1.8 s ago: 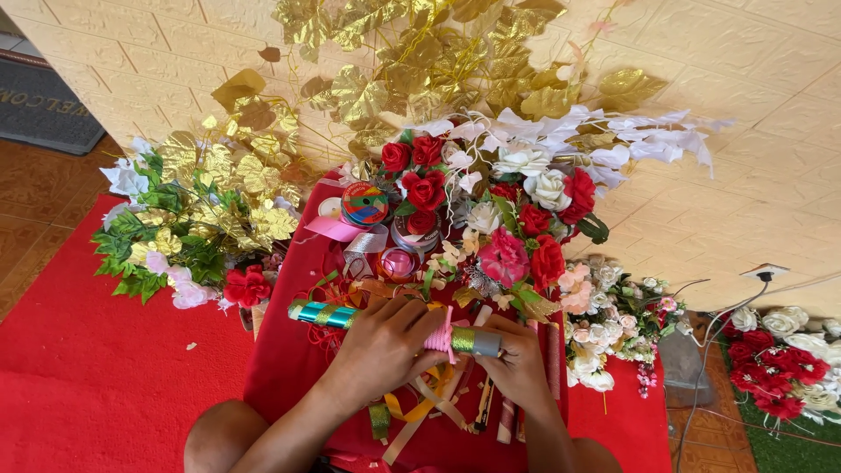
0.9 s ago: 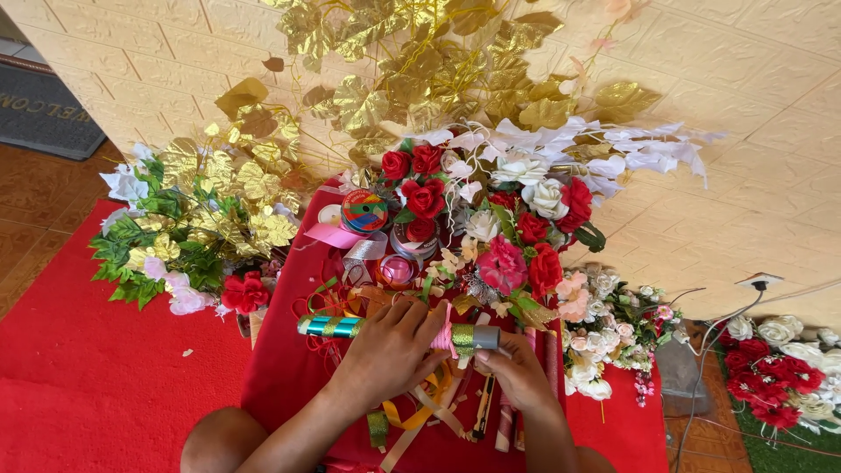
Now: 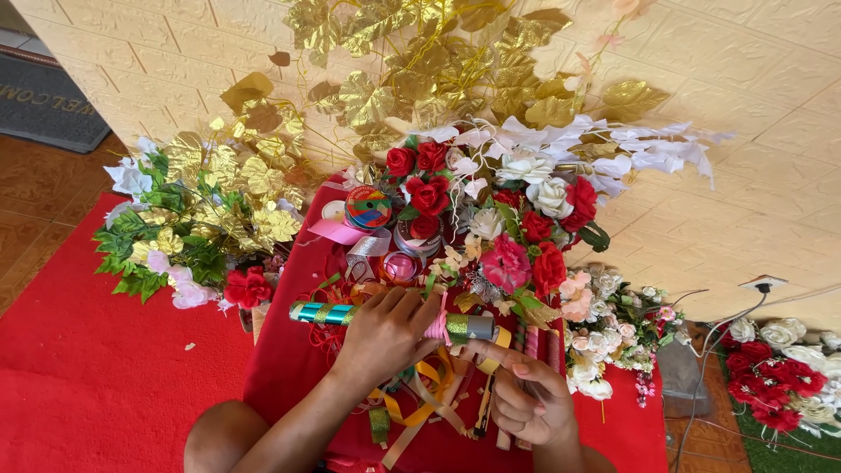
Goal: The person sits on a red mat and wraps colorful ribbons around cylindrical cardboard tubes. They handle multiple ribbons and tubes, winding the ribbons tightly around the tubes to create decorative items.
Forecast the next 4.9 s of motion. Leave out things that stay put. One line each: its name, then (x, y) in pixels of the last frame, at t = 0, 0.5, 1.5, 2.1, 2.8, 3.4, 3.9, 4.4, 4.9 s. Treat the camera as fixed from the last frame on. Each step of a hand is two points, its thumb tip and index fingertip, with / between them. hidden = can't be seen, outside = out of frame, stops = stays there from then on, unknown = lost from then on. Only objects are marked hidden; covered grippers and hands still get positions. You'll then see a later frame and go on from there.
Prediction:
tube wrapped in teal, green and pink ribbon: (392, 321) (392, 318) (389, 316) (389, 321) (394, 338) (394, 339) (400, 334) (422, 339) (473, 320)
left hand: (448, 340)/(438, 295) (442, 332)/(437, 293) (447, 336)/(435, 296) (447, 341)/(430, 315) (458, 363)/(435, 330) (464, 359)/(435, 332) (465, 355)/(440, 326) (469, 388)/(462, 347) (455, 365)/(448, 319)
right hand: (513, 370)/(465, 342) (500, 380)/(461, 344) (505, 382)/(460, 341) (494, 383)/(503, 359) (461, 366)/(463, 335) (466, 353)/(466, 336) (473, 342)/(471, 320) (511, 372)/(465, 382) (506, 408)/(470, 399)

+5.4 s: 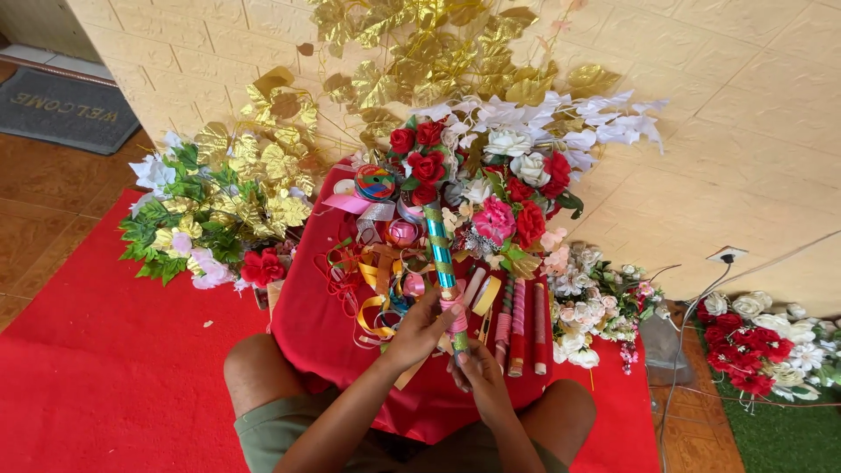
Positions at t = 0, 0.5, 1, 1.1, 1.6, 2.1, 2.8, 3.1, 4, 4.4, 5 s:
tube wrapped in teal, green and pink ribbon: (447, 282) (435, 282) (421, 287) (420, 284) (421, 285) (415, 288) (418, 289) (422, 290) (432, 284) (434, 281) (439, 274)
left hand: (457, 307)/(463, 290) (438, 308)/(443, 283) (425, 304)/(436, 288) (424, 303)/(436, 290) (444, 342)/(445, 297) (446, 339)/(434, 277) (432, 317)/(439, 289) (436, 324)/(444, 308) (437, 313)/(445, 297) (445, 314)/(449, 293) (441, 306)/(447, 275)
right hand: (462, 353)/(453, 347) (446, 354)/(435, 362) (441, 357)/(438, 335) (453, 360)/(437, 337) (452, 357)/(431, 352) (445, 361)/(432, 352) (439, 361)/(453, 334) (446, 362)/(447, 335) (447, 349)/(452, 329) (451, 348)/(461, 319) (464, 346)/(444, 335)

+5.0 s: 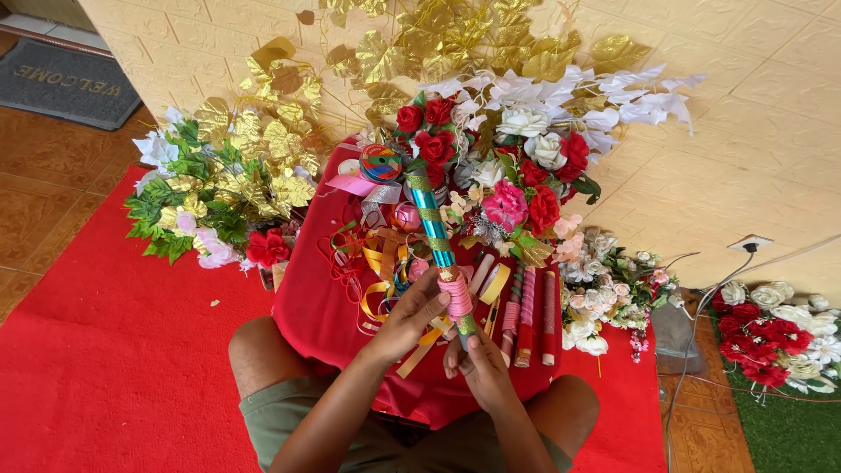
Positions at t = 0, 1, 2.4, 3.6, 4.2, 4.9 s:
tube wrapped in teal, green and pink ribbon: (445, 263) (433, 271) (423, 275) (426, 268) (431, 253) (418, 216)
left hand: (446, 298)/(454, 265) (444, 309)/(456, 286) (434, 295)/(443, 270) (434, 296)/(440, 280) (445, 279)/(459, 267) (421, 235)/(434, 227)
right hand: (469, 339)/(449, 325) (453, 339)/(445, 326) (459, 340)/(436, 336) (456, 343)/(437, 342) (453, 332)/(433, 331) (438, 292)/(418, 287)

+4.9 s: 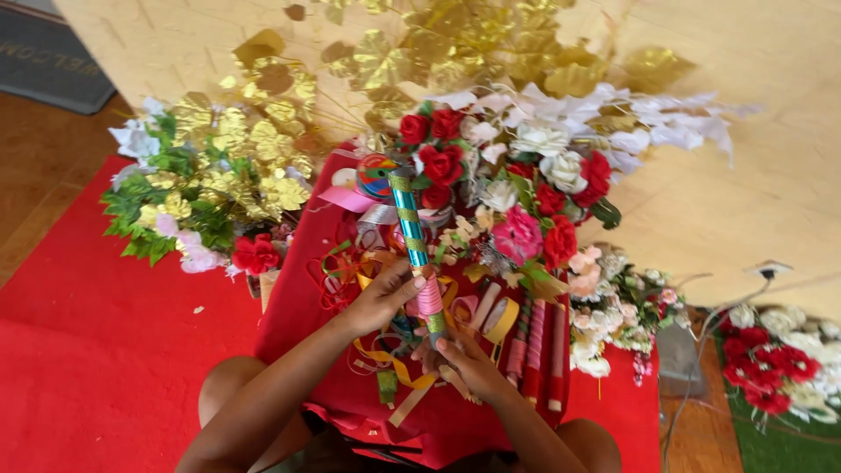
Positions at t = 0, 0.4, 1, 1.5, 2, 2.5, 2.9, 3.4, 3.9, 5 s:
tube wrapped in teal, green and pink ribbon: (419, 258) (405, 278) (492, 329) (591, 369) (555, 362) stops
plain white tube: hidden hidden hidden hidden hidden hidden hidden (556, 367) (579, 353) (358, 262)
left hand: (422, 281)/(437, 267) (419, 296)/(431, 286) (442, 363)/(459, 329) (366, 310)/(368, 289) (366, 313)/(366, 296) (365, 314)/(367, 298) (365, 316)/(367, 300) (355, 302)/(362, 299) (440, 355)/(453, 324) (387, 243)/(383, 235)
right hand: (438, 342)/(417, 330) (428, 345)/(427, 311) (497, 405)/(489, 373) (572, 410)/(581, 395) (543, 399)/(559, 394) (525, 420)/(539, 369) (533, 420)/(529, 369) (568, 414)/(562, 371) (632, 422)/(627, 408) (435, 309)/(443, 292)

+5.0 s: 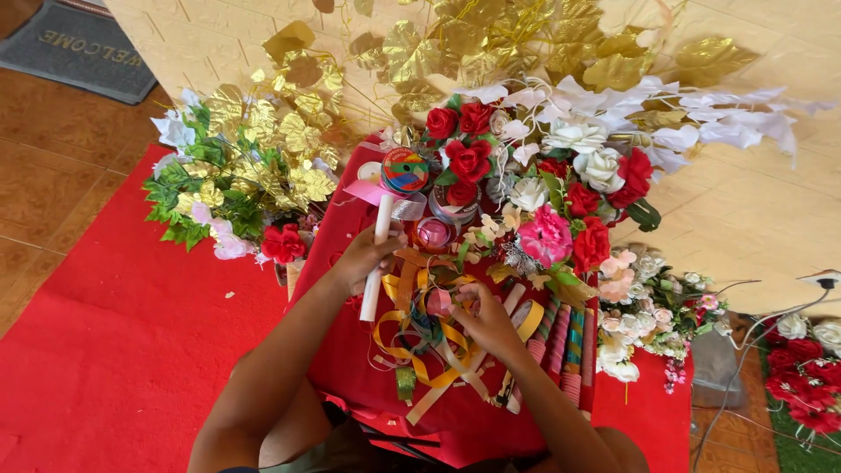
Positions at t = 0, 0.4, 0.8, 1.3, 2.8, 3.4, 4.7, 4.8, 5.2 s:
plain white tube: (376, 258) (401, 287) (456, 287) (381, 258) (397, 268) (399, 273) (437, 293) stops
small pink ribbon coil: (439, 302) (452, 287) (513, 281) (487, 284) (434, 308) stops
green glitter ribbon: (427, 328) (427, 328) (427, 328) (427, 328) (427, 328) (427, 328) (488, 297) stops
shiny teal ribbon: (420, 319) (420, 319) (420, 319) (420, 319) (420, 319) (420, 319) (468, 300) stops
left hand: (406, 239)/(402, 231) (438, 273)/(438, 263) (496, 276)/(503, 261) (411, 241)/(412, 230) (427, 255)/(425, 246) (431, 261)/(431, 251) (466, 299)/(476, 281) stops
right hand: (452, 307)/(461, 290) (470, 303)/(459, 286) (507, 318)/(494, 299) (496, 306)/(489, 298) (472, 319)/(465, 316) (447, 320)/(444, 319) (505, 295)/(498, 288) (505, 296)/(495, 290) (498, 302)/(485, 297)

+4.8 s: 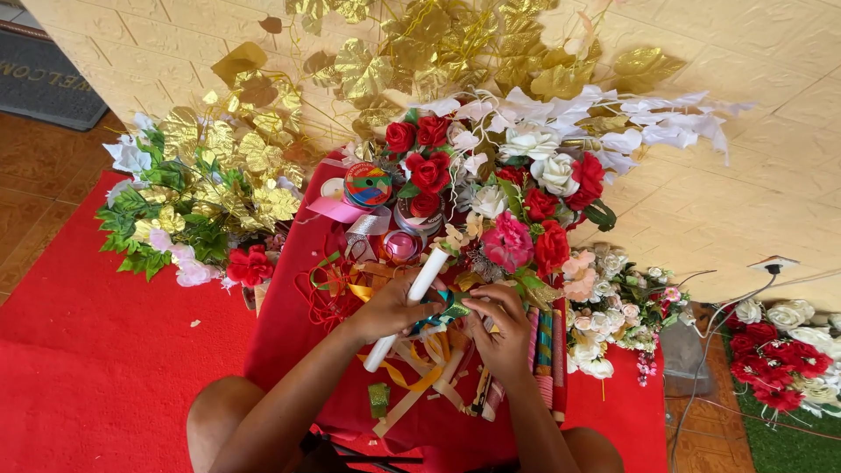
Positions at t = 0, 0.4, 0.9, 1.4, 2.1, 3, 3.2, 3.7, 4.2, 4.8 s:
plain white tube: (406, 309) (407, 308) (385, 287) (416, 315) (424, 316) (427, 318) (419, 313) (390, 286) (395, 283) (407, 303)
green glitter ribbon: (456, 309) (453, 310) (478, 299) (483, 297) (483, 299) (490, 299) (495, 299) (520, 279) (547, 272) (533, 316)
shiny teal ribbon: (438, 314) (432, 314) (411, 295) (401, 307) (379, 331) stops
left hand: (438, 313)/(444, 293) (437, 313)/(440, 292) (416, 285)/(407, 265) (453, 326)/(454, 301) (461, 321)/(458, 300) (460, 324)/(460, 306) (451, 318)/(453, 299) (428, 293)/(428, 265) (413, 287)/(417, 253) (442, 298)/(448, 279)
right hand: (474, 306)/(463, 300) (467, 312)/(453, 308) (496, 297)/(498, 291) (499, 297)/(500, 289) (496, 297)/(499, 290) (511, 299)/(507, 290) (518, 298)/(519, 292) (568, 266)/(574, 262) (655, 225)/(666, 222) (568, 281)/(567, 272)

